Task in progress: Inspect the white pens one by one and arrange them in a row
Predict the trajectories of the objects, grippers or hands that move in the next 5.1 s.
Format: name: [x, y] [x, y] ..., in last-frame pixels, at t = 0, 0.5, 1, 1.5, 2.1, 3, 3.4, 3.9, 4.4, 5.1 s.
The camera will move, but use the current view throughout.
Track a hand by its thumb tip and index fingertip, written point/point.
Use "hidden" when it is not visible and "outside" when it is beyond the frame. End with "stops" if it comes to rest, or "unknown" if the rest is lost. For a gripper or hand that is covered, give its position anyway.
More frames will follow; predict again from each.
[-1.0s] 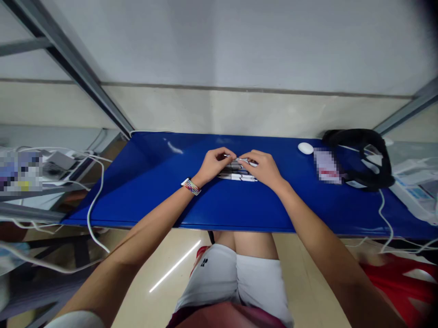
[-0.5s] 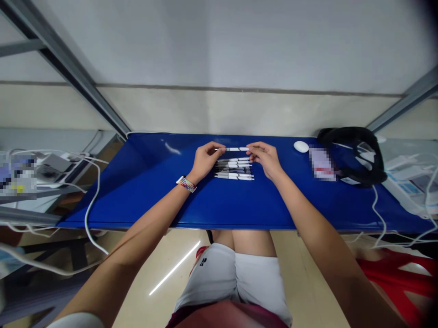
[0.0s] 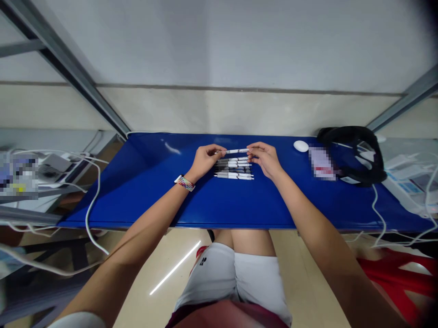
white pen with grey grip: [234, 151] [232, 148] [235, 148] [235, 146] [240, 144] [241, 144] [237, 146] [232, 147] stops
left hand: [226, 153]/[226, 153] [225, 148]/[224, 151] [222, 145]/[222, 152] [223, 148]/[220, 148] [216, 142]/[216, 145] [215, 141]/[214, 148] [218, 145]/[217, 148] [222, 147]/[220, 147] [223, 150]/[220, 138] [224, 151]/[221, 144]
right hand: [247, 150]/[249, 149] [245, 149]/[246, 146] [247, 147]/[248, 145] [252, 145]/[253, 143] [261, 143]/[260, 141] [263, 142]/[264, 141] [258, 144]/[258, 144] [248, 147]/[247, 145] stops

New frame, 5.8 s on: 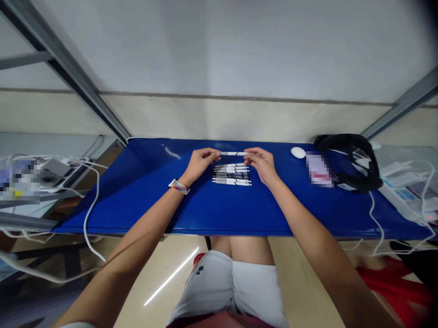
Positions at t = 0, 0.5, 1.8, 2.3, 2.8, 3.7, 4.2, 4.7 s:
right hand: [246, 154]/[246, 152] [254, 148]/[245, 148] [257, 149]/[255, 146] [258, 149]/[257, 147] [258, 147]/[257, 148] [255, 146]/[255, 145] stops

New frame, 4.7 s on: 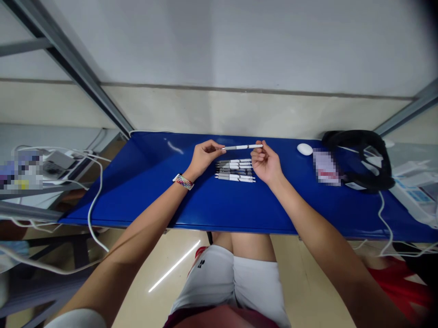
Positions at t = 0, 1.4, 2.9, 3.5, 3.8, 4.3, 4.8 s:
white pen with grey grip: [242, 147] [236, 158] stops
white pen with grey grip: [235, 179] [235, 179] [235, 179] [235, 179] [235, 179] [233, 183] [230, 188]
left hand: [227, 151]/[224, 150] [221, 158]/[223, 160] [226, 153]/[232, 158] [226, 153]/[234, 157] [216, 148]/[222, 149] stops
right hand: [262, 138]/[260, 142] [250, 156]/[245, 158] [241, 159]/[236, 157] [238, 160]/[236, 158] [232, 173]/[232, 177] [225, 185]/[225, 186] [226, 190]/[227, 185]

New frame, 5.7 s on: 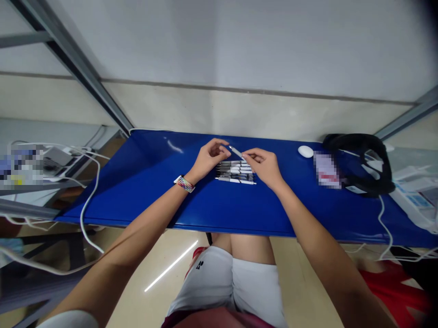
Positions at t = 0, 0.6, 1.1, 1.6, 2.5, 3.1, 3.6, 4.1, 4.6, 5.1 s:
white pen with grey grip: [238, 154] [235, 149] [236, 149] [236, 150] [236, 152] [236, 150] [240, 144] [243, 144] [249, 145] [243, 146]
left hand: [231, 155]/[230, 146] [226, 147]/[225, 148] [226, 150]/[226, 148] [223, 144]/[222, 153] [229, 152]/[225, 157] [229, 154]/[227, 155] [221, 145]/[220, 142] [218, 144]/[218, 145] [219, 145]/[218, 146] [222, 148]/[222, 147]
right hand: [242, 156]/[241, 157] [250, 150]/[250, 148] [252, 149]/[250, 149] [250, 150]/[249, 148] [251, 150]/[250, 149] [254, 147]/[255, 147] [264, 143]/[265, 142] [266, 142]/[268, 141] [272, 143]/[273, 142] [264, 143]/[266, 143]

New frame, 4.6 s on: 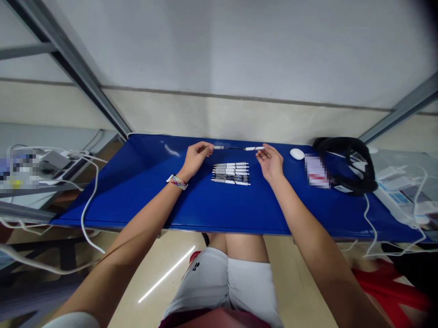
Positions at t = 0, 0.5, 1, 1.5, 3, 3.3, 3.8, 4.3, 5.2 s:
white pen with grey grip: [243, 149] [238, 149] [229, 153] [230, 155] [230, 154] [231, 155] [231, 155] [231, 153] [234, 151]
left hand: [214, 148]/[214, 150] [217, 151]/[217, 151] [221, 154]/[219, 154] [218, 147]/[211, 166] [222, 155]/[224, 149] [222, 154]/[223, 154] [223, 155]/[221, 155] [224, 157]/[220, 151] [225, 154]/[222, 150]
right hand: [264, 146]/[266, 146] [256, 146]/[258, 146] [245, 152]/[245, 152] [242, 153]/[243, 153] [243, 152]/[244, 153] [243, 152]/[243, 153] [243, 152]/[243, 154] [248, 148]/[245, 151] [253, 147]/[249, 148]

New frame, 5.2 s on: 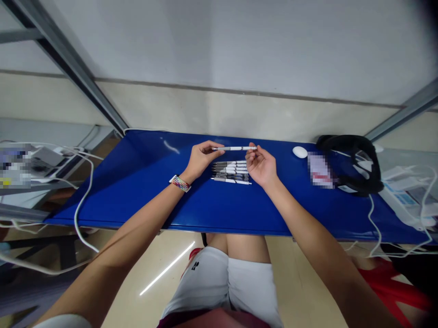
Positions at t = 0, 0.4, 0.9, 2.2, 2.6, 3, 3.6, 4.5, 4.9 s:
white pen with grey grip: [235, 149] [235, 149] [236, 148] [233, 160] stops
white pen with grey grip: [231, 181] [231, 181] [231, 181] [231, 181] [231, 181] [231, 181] [229, 183] [234, 162] [232, 153]
left hand: [226, 151]/[223, 148] [225, 152]/[224, 148] [225, 152]/[224, 148] [218, 159]/[223, 162] [222, 153]/[227, 154] [221, 153]/[225, 158] [213, 149]/[217, 154] [230, 160]/[231, 161] [225, 154]/[224, 153]
right hand: [256, 145]/[251, 145] [255, 145]/[251, 146] [256, 143]/[252, 146] [248, 159]/[243, 160] [240, 159]/[237, 155] [240, 158]/[236, 156] [224, 181]/[226, 187] [234, 162]/[233, 164] [246, 153]/[244, 153]

